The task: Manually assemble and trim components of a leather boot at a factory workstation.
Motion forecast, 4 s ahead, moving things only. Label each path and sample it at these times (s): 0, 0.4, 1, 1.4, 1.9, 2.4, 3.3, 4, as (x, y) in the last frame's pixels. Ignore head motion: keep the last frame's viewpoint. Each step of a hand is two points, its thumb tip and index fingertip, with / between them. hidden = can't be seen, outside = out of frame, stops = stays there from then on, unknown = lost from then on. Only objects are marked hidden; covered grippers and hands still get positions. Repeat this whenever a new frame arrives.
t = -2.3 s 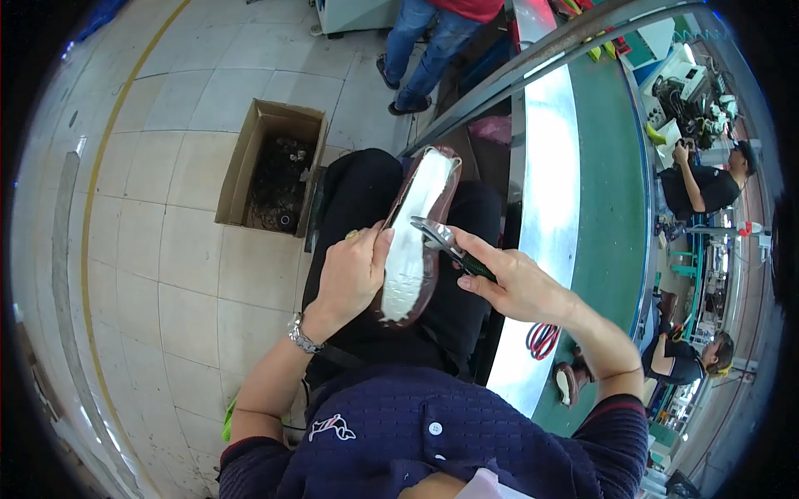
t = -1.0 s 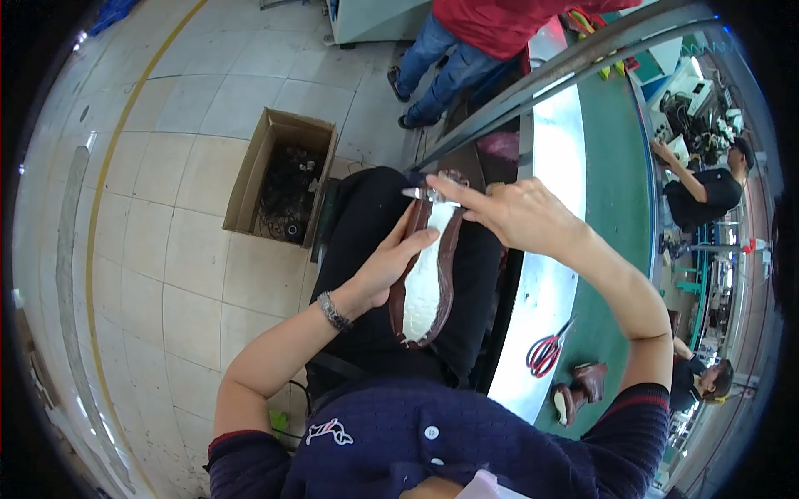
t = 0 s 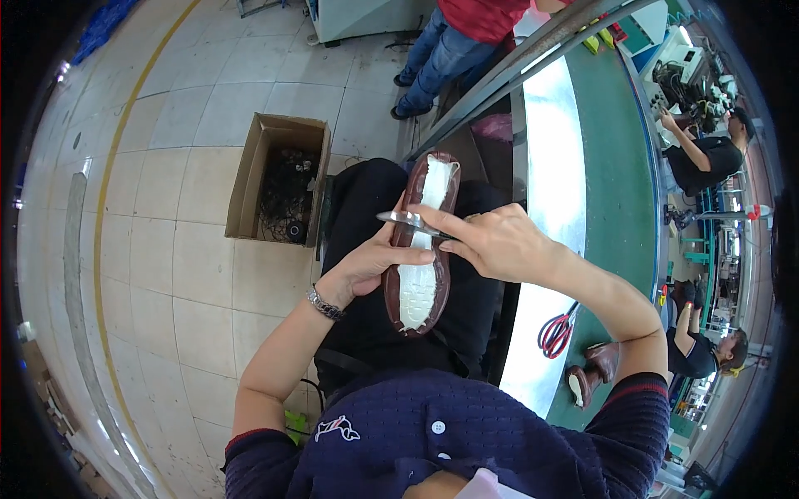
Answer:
brown leather boot: (422, 247) (422, 242) (424, 244) (421, 242) (424, 245) (423, 241) (444, 229) (452, 277)
green-handled lasting pliers: (427, 226) (463, 253) (431, 246) (409, 271) (442, 294) (436, 264) (530, 278) (488, 328)
left hand: (430, 258)/(422, 209) (385, 244)/(415, 231) (423, 269)/(405, 230) (423, 297)/(416, 248) (424, 310)/(400, 239) (425, 317)/(423, 268) (445, 294)/(417, 192) (461, 239)/(453, 243)
right hand: (448, 245)/(416, 196) (490, 264)/(417, 270) (468, 255)/(408, 227) (465, 268)/(398, 241) (458, 293)/(396, 284) (462, 280)/(406, 253) (522, 281)/(520, 274) (473, 314)/(480, 352)

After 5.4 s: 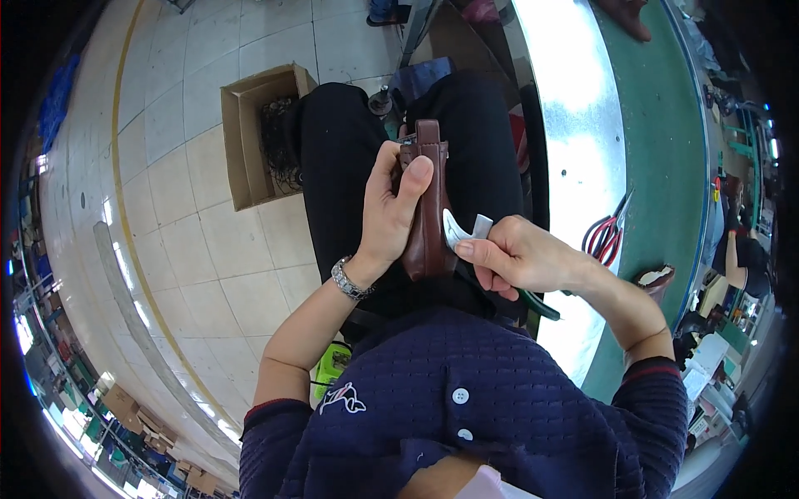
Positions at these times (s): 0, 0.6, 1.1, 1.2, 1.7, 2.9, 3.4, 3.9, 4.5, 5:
brown leather boot: (428, 206) (428, 182) (432, 180) (430, 184) (426, 192) (424, 185) (451, 220) (461, 149) (664, 154) (665, 151)
green-handled lasting pliers: (492, 259) (486, 255) (484, 253) (479, 262) (494, 253) (504, 210) (572, 179) (576, 186) stops
left hand: (422, 158)/(425, 162) (421, 132)/(419, 151) (423, 131)/(422, 149) (420, 135)/(422, 150) (416, 144)/(422, 156) (370, 125)/(422, 131) (394, 116)/(458, 162) (462, 19)/(552, 78) (333, 89)/(324, 75) (293, 122)/(284, 114)
right hand: (456, 246)/(498, 291) (454, 233)/(486, 283) (455, 264)/(491, 280) (456, 276)/(494, 284) (459, 241)/(504, 283) (476, 230)/(506, 240) (575, 192)/(585, 171) (487, 224)/(503, 163) (645, 151)/(656, 157) outside

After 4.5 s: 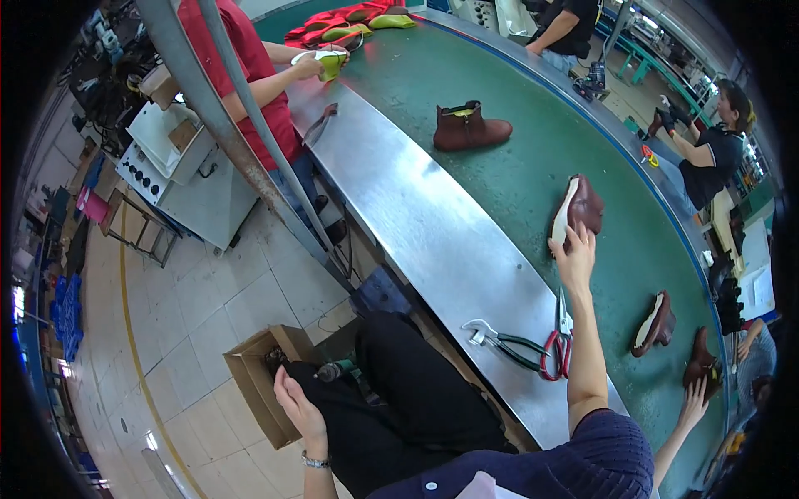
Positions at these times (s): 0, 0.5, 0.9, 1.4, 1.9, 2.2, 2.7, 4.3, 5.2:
brown leather boot: (469, 128) (470, 131) (474, 150) (373, 408) (377, 407) (413, 411) (428, 402) (392, 413) (356, 435)
left hand: (288, 382)/(281, 367) (278, 404)/(272, 395) (287, 395)/(269, 382) (405, 444)/(343, 361) (415, 440)/(349, 394) (418, 418)/(385, 381) (431, 408)/(399, 381) (421, 446)/(377, 420) (395, 464)/(349, 442)
right hand: (554, 240)/(568, 231) (428, 133)/(442, 116) (493, 113)/(496, 116) (339, 359)/(366, 365) (373, 413)/(373, 381) (430, 421)/(427, 410) (450, 411)/(449, 398) (403, 399)/(369, 399) (373, 431)/(340, 394)

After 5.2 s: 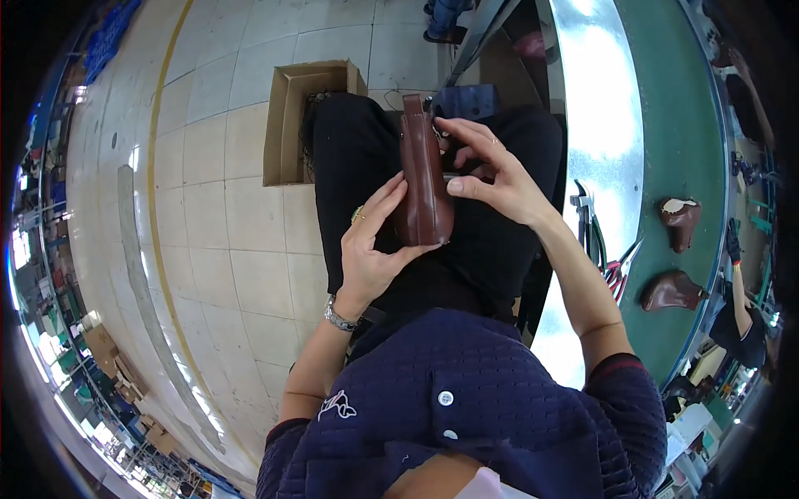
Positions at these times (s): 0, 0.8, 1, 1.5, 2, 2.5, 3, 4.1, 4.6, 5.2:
brown leather boot: (423, 181) (432, 181) (429, 174) (440, 151) (369, 162) (413, 153) (426, 153) (420, 144) (423, 150) (426, 150)
green-handled lasting pliers: (588, 227) (588, 227) (588, 227) (588, 227) (578, 214) (560, 171) (475, 128) (477, 116) (481, 77) (446, 29)
thin black tie: hidden hidden hidden hidden (325, 129) (410, 109) (431, 119) (428, 122) (434, 123) (435, 120)
left hand: (435, 245)/(407, 183) (435, 248)/(422, 182) (438, 239)/(420, 173) (445, 232)/(410, 135) (326, 96)/(369, 112) (410, 76)/(425, 104) (419, 73)/(409, 60) (417, 79)/(433, 72) (427, 78)/(426, 70) (423, 84)/(425, 66)
right hand: (450, 188)/(444, 124) (436, 205)/(433, 141) (443, 162)/(437, 120) (447, 169)/(457, 104) (573, 231)/(594, 214) (553, 178)/(550, 142) (474, 124)/(479, 97) (476, 140)/(474, 92) (498, 125)/(478, 68) (462, 81)/(466, 5)

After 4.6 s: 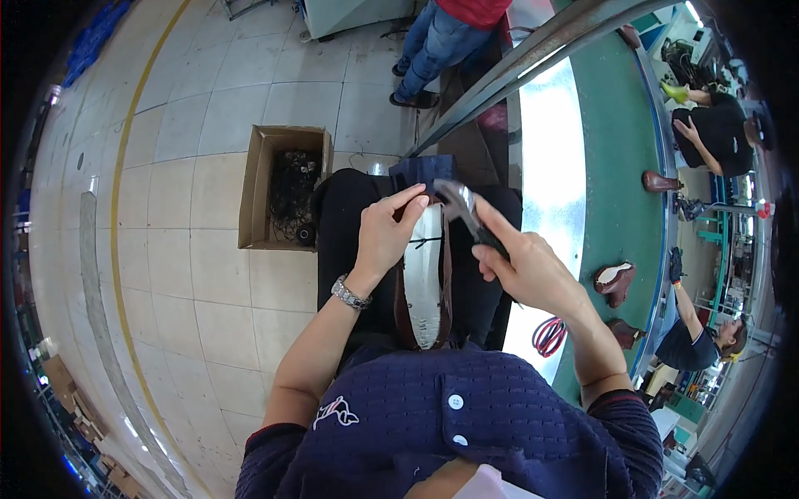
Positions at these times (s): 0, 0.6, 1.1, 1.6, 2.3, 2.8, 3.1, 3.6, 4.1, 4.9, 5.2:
green-handled lasting pliers: (474, 225) (462, 202) (457, 225) (538, 265) (538, 265) (538, 265) (538, 265) (538, 265) (540, 263) (484, 297) (426, 300)
red-handled scissors: (551, 334) (551, 334) (551, 334) (551, 334) (522, 314) (464, 312) (536, 320) (555, 316) stops
thin black tie: (426, 241) (427, 238) (418, 239) (400, 235) (420, 238) (421, 238) (415, 236) (396, 231) (227, 315) hidden hidden
left hand: (423, 202)/(420, 189) (420, 207)/(420, 186) (399, 219)/(400, 205) (387, 210)/(399, 192) (409, 248)/(387, 205) (416, 257)/(396, 216) (414, 240)/(414, 231) (392, 241)/(390, 237) (230, 288)/(221, 255) (383, 281)/(372, 296) (396, 290)/(384, 269)
right hand: (481, 258)/(469, 206) (460, 228)/(477, 169) (464, 247)/(463, 195) (531, 288)/(553, 277) (521, 346)/(497, 323) (451, 320)/(445, 342) (510, 318)/(497, 323) (543, 330)/(561, 326) (534, 271)/(552, 268) (484, 307)/(482, 255) (453, 311)/(421, 271)

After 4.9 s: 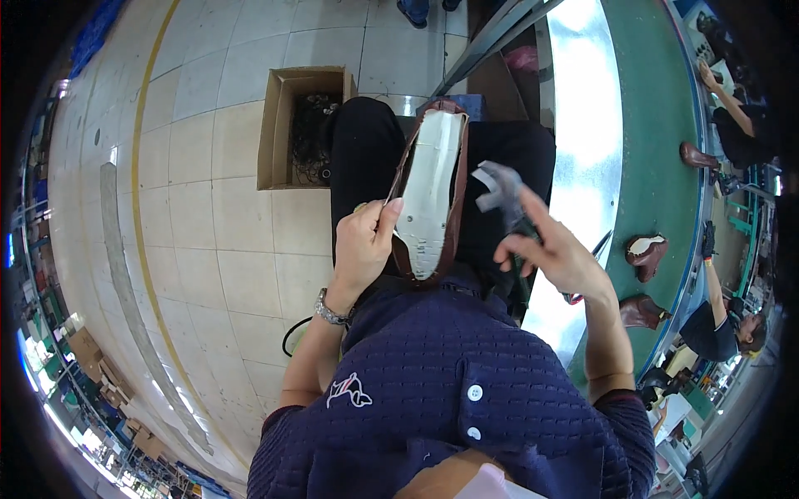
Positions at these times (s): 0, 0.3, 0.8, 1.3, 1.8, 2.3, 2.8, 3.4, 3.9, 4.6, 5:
brown leather boot: (431, 193) (438, 191) (436, 189) (435, 194) (433, 193) (434, 194) (434, 193) (458, 189) (521, 136) (515, 138) (507, 133)
green-handled lasting pliers: (513, 218) (443, 217) (449, 220) (417, 143) (419, 173) (421, 186) (420, 207) (470, 230) (592, 189) (566, 169) (571, 134)
left hand: (399, 204)/(387, 223) (414, 217)/(401, 193) (427, 164)/(418, 136) (433, 170)/(428, 139) (438, 198)/(420, 147) (416, 204)/(414, 178) (417, 219)/(406, 183) (458, 264)/(445, 209) (540, 121)/(525, 111) (501, 167)/(520, 118) (504, 166)/(524, 122)
right hand: (512, 238)/(511, 181) (477, 242)/(441, 191) (481, 248)/(450, 193) (457, 165)/(418, 116) (465, 191)/(421, 147) (468, 207)/(422, 165) (462, 230)/(417, 188) (493, 242)/(456, 202) (577, 197)/(586, 164) (546, 185)/(555, 145) (558, 150)/(568, 111)

